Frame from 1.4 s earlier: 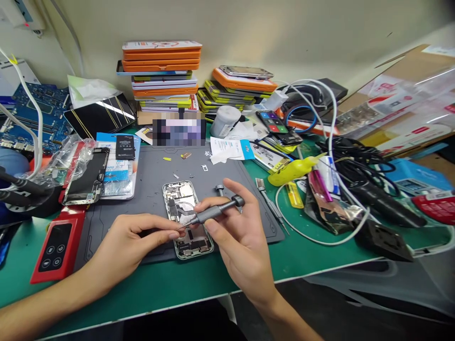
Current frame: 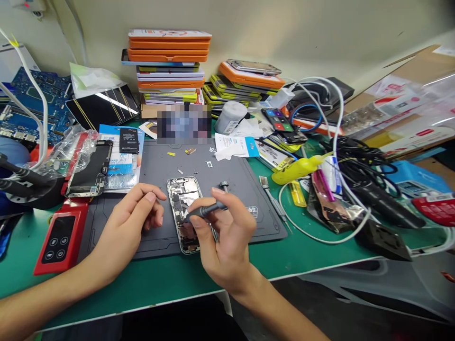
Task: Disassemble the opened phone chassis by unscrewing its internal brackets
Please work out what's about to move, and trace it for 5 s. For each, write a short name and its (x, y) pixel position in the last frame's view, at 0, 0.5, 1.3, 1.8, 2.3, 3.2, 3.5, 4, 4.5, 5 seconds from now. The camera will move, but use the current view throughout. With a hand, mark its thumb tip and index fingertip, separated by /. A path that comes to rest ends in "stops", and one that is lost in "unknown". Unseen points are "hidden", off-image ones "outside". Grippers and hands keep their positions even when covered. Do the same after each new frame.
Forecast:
gray precision screwdriver: (206, 210) (199, 214) (189, 217) (186, 218) (188, 224) (182, 161) (180, 163) (194, 240) (193, 241) (212, 225)
left hand: (155, 191)/(162, 201) (161, 198)/(169, 207) (162, 197)/(167, 209) (163, 200)/(167, 213) (164, 201)/(168, 213) (162, 203)/(167, 215) (163, 202)/(167, 214) (162, 202)/(168, 214) (164, 204)/(171, 217) (175, 227)/(182, 228)
right hand: (198, 221)/(216, 194) (194, 224)/(207, 198) (201, 219)/(191, 198) (198, 225)/(185, 204) (200, 227)/(183, 214) (181, 166)/(186, 167) (183, 164)/(184, 166) (194, 228)/(189, 233) (197, 228)/(186, 226) (211, 218)/(200, 211)

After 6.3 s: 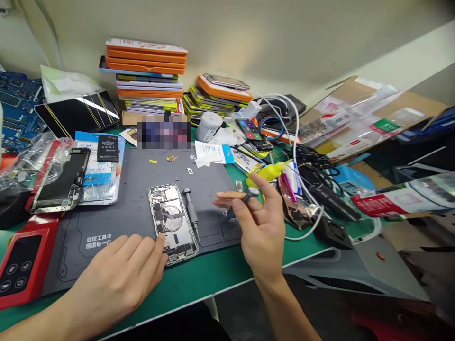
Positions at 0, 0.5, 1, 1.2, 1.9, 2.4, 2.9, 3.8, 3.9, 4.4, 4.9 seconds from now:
gray precision screwdriver: (240, 202) (237, 203) (202, 199) (201, 201) (250, 181) (210, 165) (187, 160) (183, 196) (181, 198) (178, 205) (177, 205)
gray precision screwdriver: (191, 211) (191, 211) (188, 211) (189, 211) (234, 191) hidden hidden (240, 194) stops
left hand: (163, 255)/(165, 238) (169, 260)/(160, 240) (168, 260)/(160, 240) (168, 262)/(159, 240) (167, 259)/(158, 241) (169, 258)/(159, 236) (170, 259)/(160, 237) (161, 244)/(161, 236) (162, 245)/(161, 235) (164, 245)/(161, 234) (160, 243)/(159, 236)
right hand: (237, 198)/(250, 176) (230, 206)/(233, 185) (184, 200)/(198, 209) (185, 203)/(191, 210) (236, 182)/(240, 187) (208, 167)/(206, 148) (186, 162)/(186, 149) (178, 198)/(180, 169) (177, 203)/(178, 171) (175, 213)/(174, 177) (173, 212)/(173, 178)

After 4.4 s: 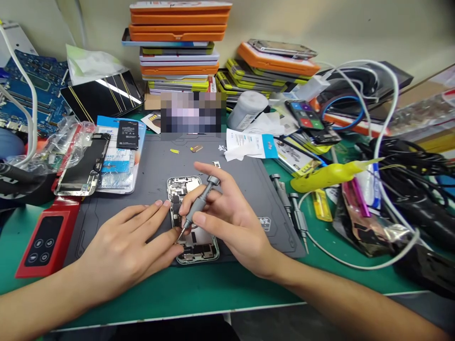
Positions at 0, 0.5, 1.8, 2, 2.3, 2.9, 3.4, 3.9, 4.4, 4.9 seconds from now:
gray precision screwdriver: (199, 203) (198, 203) (196, 205) (197, 203) (201, 202) (203, 200) (219, 196) (212, 210) (200, 214) (185, 219)
right hand: (194, 212)/(196, 169) (192, 211)/(195, 170) (191, 214)/(192, 171) (193, 211)/(194, 169) (196, 206)/(199, 166) (196, 205)/(199, 166) (218, 193)/(228, 154) (203, 222)/(221, 190) (192, 226)/(201, 196) (201, 238)/(174, 204)

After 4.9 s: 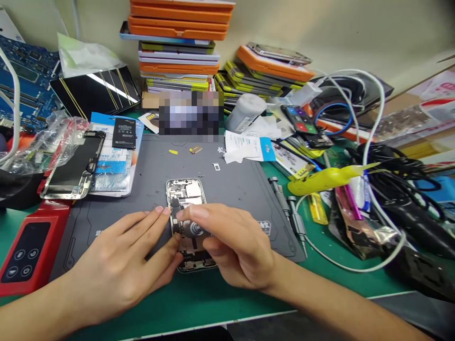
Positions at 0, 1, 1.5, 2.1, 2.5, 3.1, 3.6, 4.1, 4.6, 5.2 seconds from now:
gray precision screwdriver: (192, 228) (193, 232) (217, 214) (219, 159) (235, 161) (215, 184) (197, 198) stops
opened phone chassis: (191, 224) (191, 224) (191, 224) (191, 224) (191, 224) (181, 211) stops
left hand: (174, 252)/(176, 240) (172, 251)/(177, 241) (174, 249)/(175, 238) (179, 259)/(176, 240) (188, 272)/(178, 241) (179, 254)/(170, 229) (174, 240)/(168, 230) stops
right hand: (209, 249)/(181, 211) (210, 234)/(184, 220) (207, 218)/(220, 181) (217, 165)/(222, 150) (239, 152)/(244, 134) (219, 167)/(215, 154) (198, 195)/(200, 165) (193, 198)/(201, 165) stops

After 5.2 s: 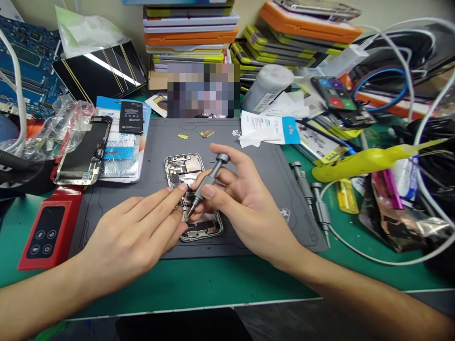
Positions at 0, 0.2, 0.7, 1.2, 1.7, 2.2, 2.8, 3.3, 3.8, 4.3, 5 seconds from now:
gray precision screwdriver: (207, 184) (206, 184) (205, 184) (206, 184) (205, 184) (205, 185) (217, 194) (197, 192) (195, 191) (205, 183) (218, 179)
left hand: (182, 223)/(180, 214) (183, 225)/(180, 214) (183, 224)/(180, 216) (181, 221)/(181, 214) (182, 225)/(181, 217) (181, 224)/(180, 215) (161, 207)/(166, 201) (166, 209)/(167, 200) (167, 208)/(168, 201) (169, 211)/(164, 210) (188, 232)/(190, 228)
right hand: (200, 183)/(209, 149) (199, 184)/(208, 152) (199, 184)/(207, 151) (199, 183)/(210, 153) (201, 188)/(210, 152) (198, 189)/(207, 152) (197, 213)/(242, 162) (189, 208)/(199, 169) (188, 209)/(197, 167) (197, 196)/(215, 151) (216, 182)/(231, 140)

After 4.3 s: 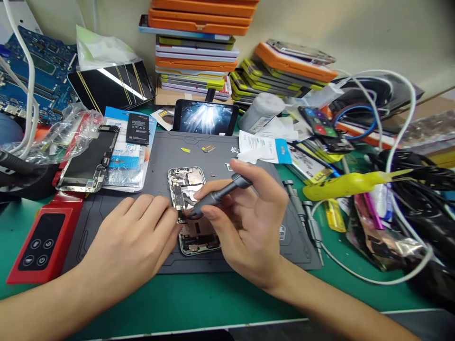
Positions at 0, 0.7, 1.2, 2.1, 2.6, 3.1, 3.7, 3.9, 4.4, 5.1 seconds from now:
gray precision screwdriver: (215, 196) (227, 193) (226, 192) (229, 196) (223, 198) (220, 197) (217, 198) (216, 198) (250, 191) (210, 209)
left hand: (173, 222)/(167, 221) (194, 245)/(195, 241) (191, 242)/(197, 240) (189, 242)/(196, 243) (193, 245)/(198, 248) (193, 242)/(199, 247) (197, 246)/(197, 252) (198, 249)/(198, 253) (183, 243)/(164, 270) (189, 257)/(173, 275)
right hand: (204, 208)/(229, 167) (225, 196)/(240, 158) (223, 193)/(234, 159) (224, 192)/(238, 162) (221, 193)/(230, 162) (219, 194)/(226, 162) (216, 195)/(219, 163) (216, 195)/(218, 162) (223, 205)/(273, 163) (195, 221)/(217, 191)

